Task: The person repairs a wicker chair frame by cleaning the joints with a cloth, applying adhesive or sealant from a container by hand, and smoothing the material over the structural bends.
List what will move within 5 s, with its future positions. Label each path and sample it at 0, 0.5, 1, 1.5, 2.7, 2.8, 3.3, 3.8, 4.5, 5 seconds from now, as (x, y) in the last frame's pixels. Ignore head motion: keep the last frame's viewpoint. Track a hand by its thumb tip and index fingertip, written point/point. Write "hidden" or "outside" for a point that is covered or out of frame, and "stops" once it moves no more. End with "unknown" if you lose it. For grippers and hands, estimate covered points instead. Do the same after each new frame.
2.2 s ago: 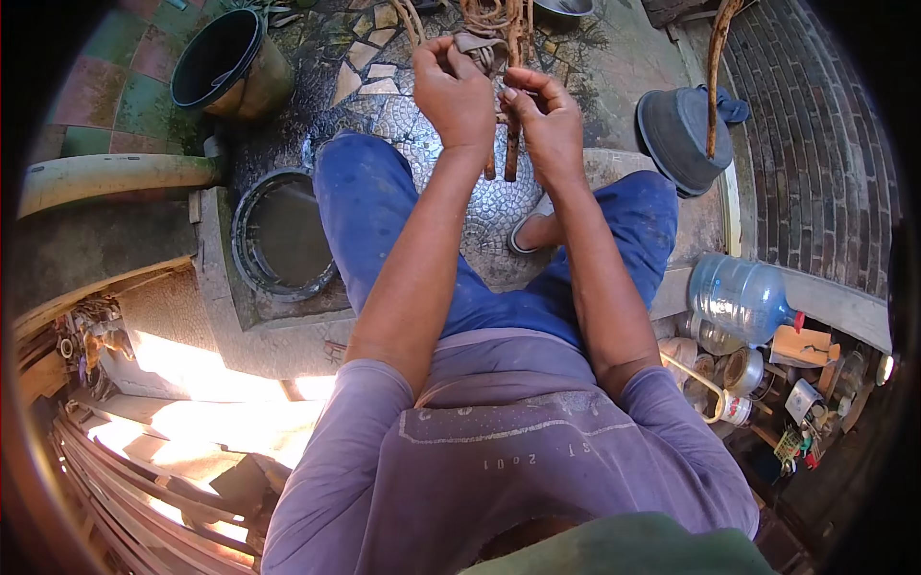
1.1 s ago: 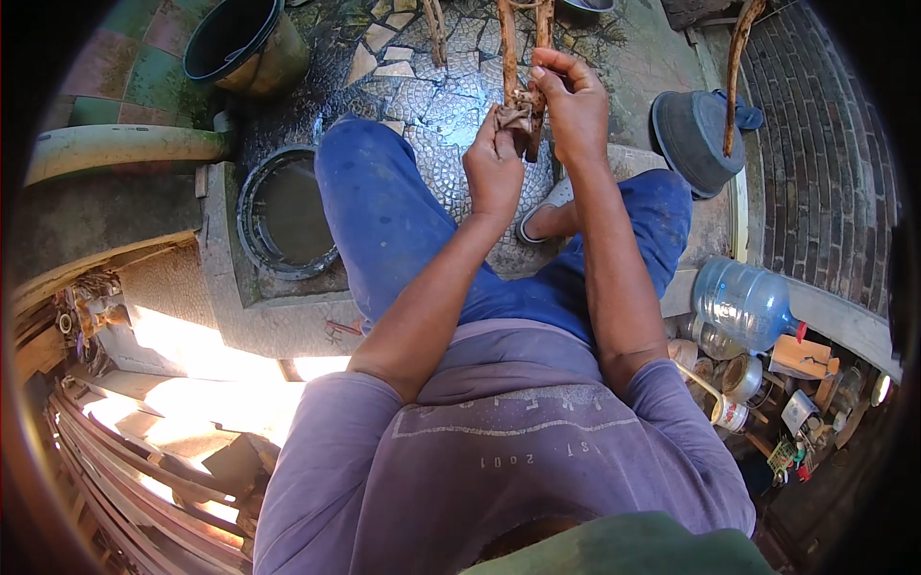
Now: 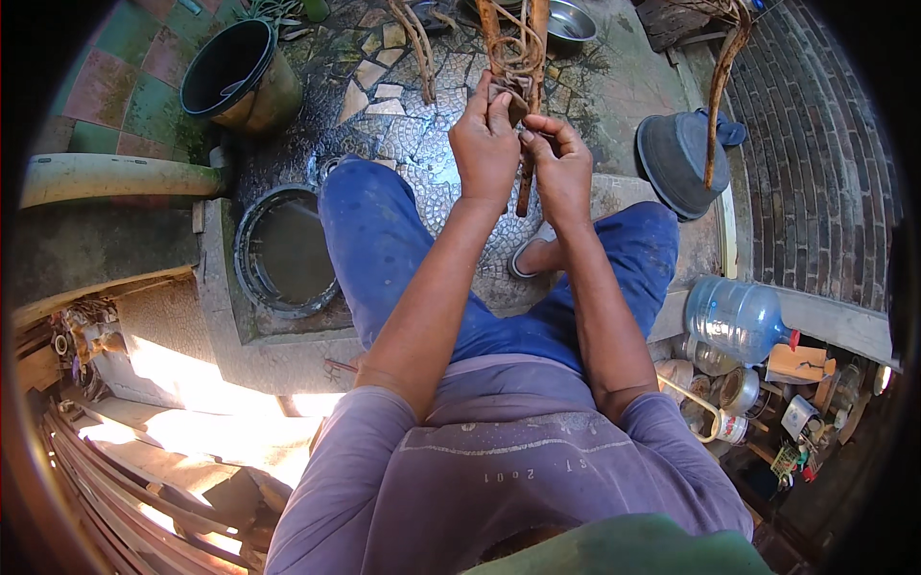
rusty scrollwork chair frame: (515, 22) (505, 15) (504, 27) (510, 30) (515, 3) (514, 5) (508, 2) outside (534, 8) (539, 16)
brown cloth rag: (509, 103) (503, 71) (488, 89) (504, 105) (544, 75) (531, 78) (534, 53) (520, 105) (512, 109) (531, 121)
left hand: (502, 99)/(489, 79) (500, 64)/(487, 63) (471, 83)/(462, 85) (487, 92)/(477, 94) (533, 70)/(536, 60) (537, 96)/(541, 86) (526, 48)/(525, 43) (510, 93)/(502, 86) (507, 104)/(505, 97) (493, 102)/(489, 82)
right hand: (528, 134)/(527, 119) (518, 144)/(516, 130) (516, 147)/(516, 134) (520, 143)/(519, 130) (521, 146)/(520, 138) (522, 144)/(521, 135) (516, 146)/(511, 138) (512, 150)/(514, 138) (509, 128)/(525, 110) (599, 96)/(603, 86)

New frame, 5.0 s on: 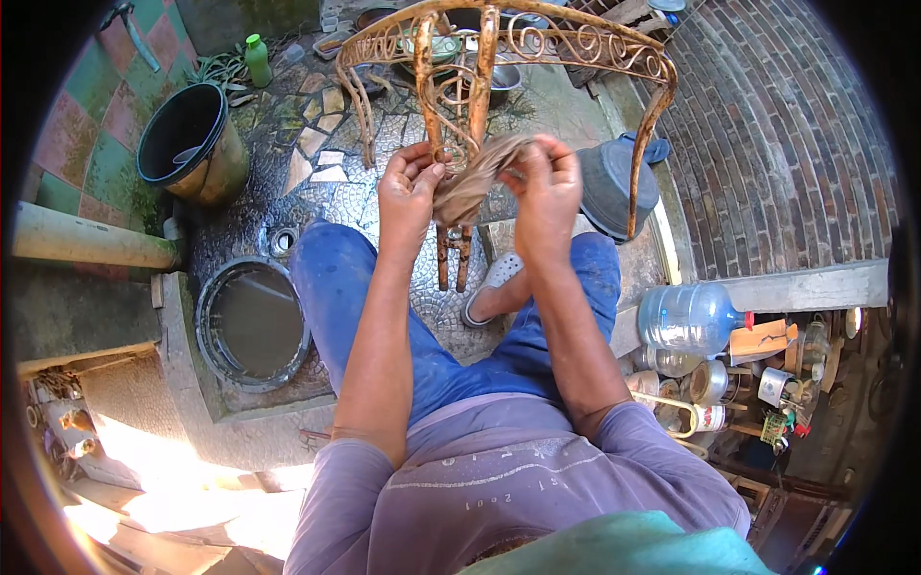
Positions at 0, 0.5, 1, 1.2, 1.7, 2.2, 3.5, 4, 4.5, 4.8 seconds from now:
rusty scrollwork chair frame: (475, 79) (464, 69) (475, 74) (473, 74) (480, 79) (468, 74) (465, 88) (462, 132) (457, 146) (465, 147)
brown cloth rag: (475, 180) (478, 107) (491, 171) (533, 78) (523, 48) (481, 30) (498, 135) (477, 196) (465, 221) (458, 245)
left hand: (438, 165)/(432, 146) (440, 166)/(436, 150) (439, 166)/(437, 150) (439, 168)/(436, 150) (448, 173)/(444, 158) (450, 179)/(447, 164) (441, 169)/(436, 156) (442, 171)/(436, 158) (440, 166)/(436, 157) (446, 172)/(442, 160)
right hand: (533, 148)/(536, 139) (479, 98)/(483, 77) (508, 142)/(503, 120) (563, 55)/(557, 30) (532, 5)/outside (501, 21)/(467, 8) (511, 107)/(505, 89) (480, 174)/(478, 160) (479, 196)/(477, 181) (475, 234)/(467, 219)

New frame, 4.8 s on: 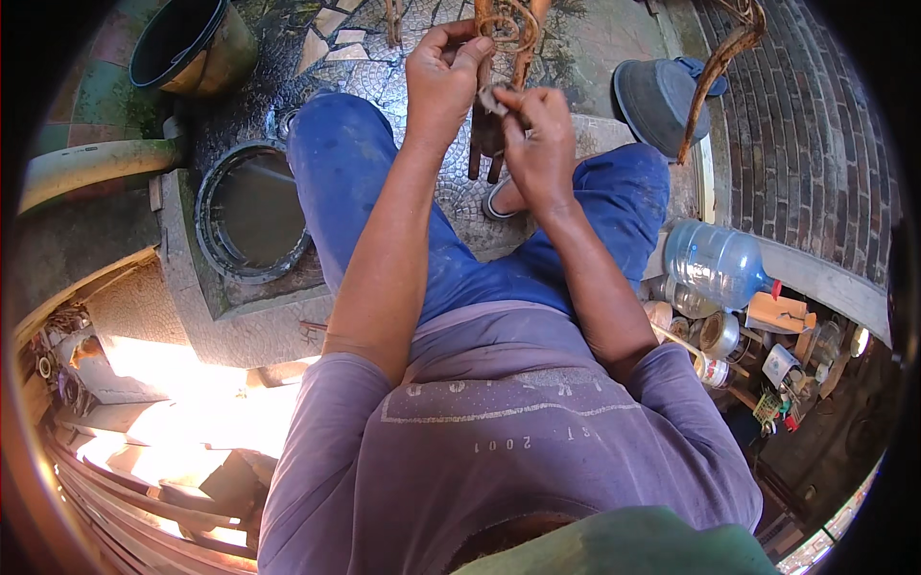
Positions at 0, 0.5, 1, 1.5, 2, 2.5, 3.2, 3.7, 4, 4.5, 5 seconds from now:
rusty scrollwork chair frame: (509, 14) outside outside (598, 27) (602, 52) (544, 43) outside outside outside outside outside
brown cloth rag: (489, 122) (600, 84) (604, 81) (590, 151) (582, 169) (561, 158) (589, 55) (578, 34) (636, 11) outside outside
left hand: (484, 38)/(480, 27) (553, 70)/(547, 57) outside outside outside outside outside outside outside outside outside
right hand: (511, 113)/(503, 94) (615, 56)/(616, 44) (584, 76)/(588, 58) (579, 142)/(586, 118) (581, 163)/(582, 147) (557, 154)/(557, 134) (589, 43)/(585, 28) (577, 22)/(575, 8) (651, 8)/outside outside outside

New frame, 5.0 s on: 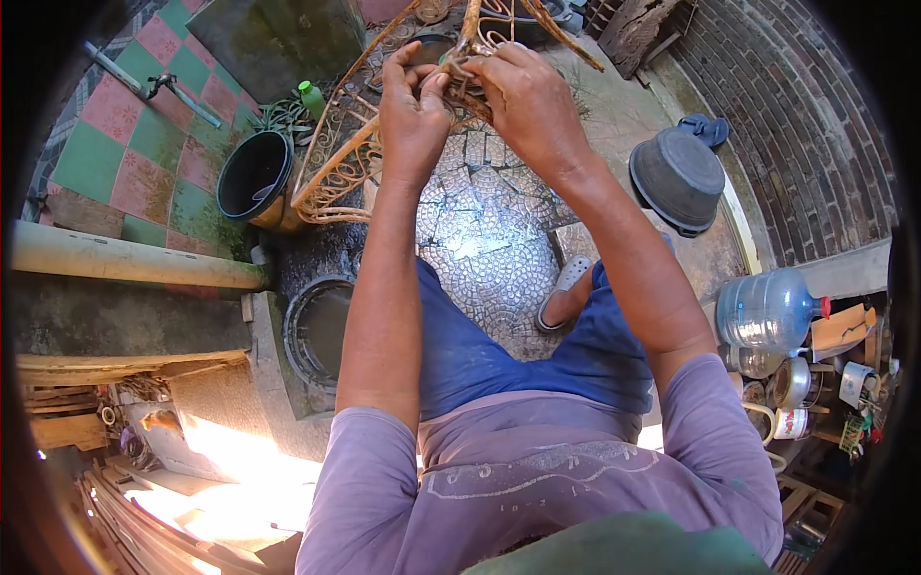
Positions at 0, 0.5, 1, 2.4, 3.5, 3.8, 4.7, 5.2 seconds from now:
rusty scrollwork chair frame: (439, 86) (438, 83) (403, 92) (413, 90) (395, 98) (399, 98) (425, 106) (437, 115)
brown cloth rag: (463, 72) (506, 92) (525, 150) (494, 139) (448, 124) (490, 131) (485, 151) (495, 165)
left hand: (438, 80)/(419, 51) (409, 82)/(426, 39) (343, 81)/(361, 38) (377, 80)/(399, 36) (357, 72)/(374, 33) (361, 69)/(377, 31) (370, 67)/(385, 27) (370, 67)/(383, 29)
right hand: (486, 85)/(471, 70) (519, 87)/(516, 70) (528, 126)/(526, 117) (509, 129)/(493, 109) (465, 120)/(460, 103) (497, 118)/(490, 104) (477, 154)/(486, 134) (502, 169)/(505, 149)

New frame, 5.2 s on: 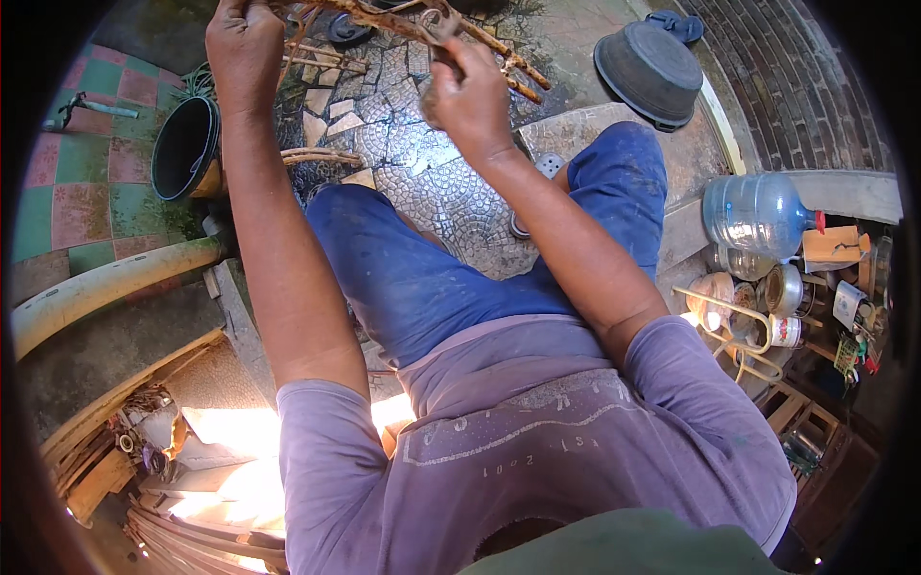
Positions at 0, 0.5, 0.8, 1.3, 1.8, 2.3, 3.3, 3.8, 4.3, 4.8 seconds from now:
rusty scrollwork chair frame: (353, 22) (338, 19) (323, 28) (339, 86) (479, 26) (501, 20) (335, 1) (298, 47) (306, 28) (298, 17)
brown cloth rag: (436, 65) (450, 42) (520, 111) (532, 102) (546, 92) (556, 89) hidden hidden (528, 44) (477, 106)
small rusty scraper blade: hidden hidden hidden hidden (372, 376) (398, 364) (242, 295) (477, 60) (490, 48) (480, 40)
left hand: outside outside (204, 12)/outside (210, 15)/outside (170, 187)/(159, 173) (385, 364)/(389, 374) (285, 275)/(282, 271) (458, 81)/(454, 75) (443, 57)/(445, 59) (447, 63)/(450, 57)
right hand: (444, 68)/(446, 45) (459, 68)/(457, 47) (527, 108)/(529, 90) (544, 80)/(542, 66) (516, 54)/(517, 42) (530, 55)/(533, 46) (526, 59)/(525, 54) (505, 55)/(502, 54) (547, 40)/(541, 25) (466, 74)/(465, 55)

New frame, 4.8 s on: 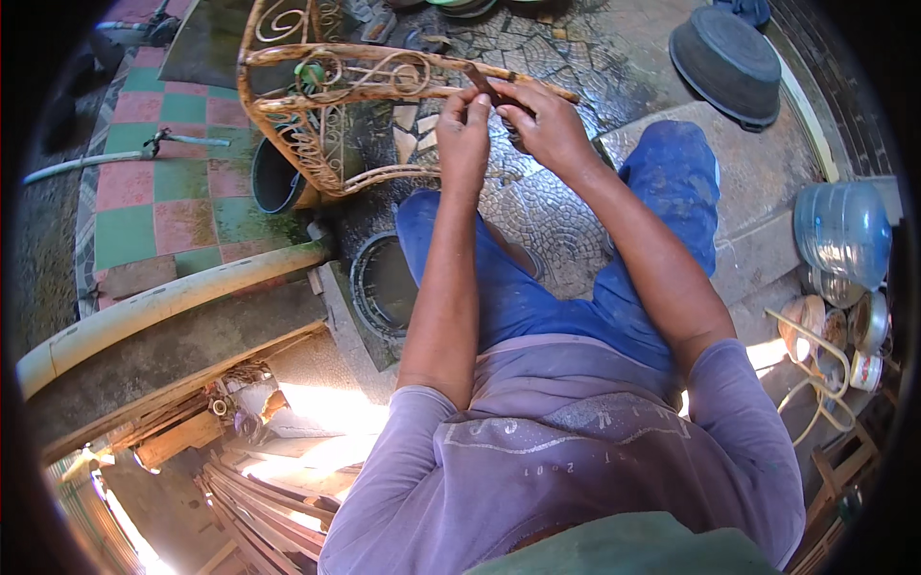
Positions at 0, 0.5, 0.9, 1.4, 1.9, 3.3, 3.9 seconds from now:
rusty scrollwork chair frame: (331, 83) (340, 81) (352, 76) (361, 77) (359, 77) stops
brown cloth rag: (518, 137) (511, 131) (517, 126) (534, 139) (551, 140) (519, 120) (556, 139)
small rusty scraper blade: (484, 86) (494, 84) (514, 60) (532, 73) (544, 75) (493, 58) (518, 69)
left hand: (482, 98)/(486, 90) (398, 102)/(395, 83) (304, 5)/(249, 6) (285, 24)/(254, 20) (287, 21)/(258, 18) (286, 20)/(266, 16) (278, 25)/(260, 23)
right hand: (501, 107)/(498, 87) (494, 103)/(502, 91) (512, 84)/(516, 74) (537, 99)/(534, 71) (556, 101)/(550, 75) (517, 82)/(508, 60) (533, 81)/(524, 63)

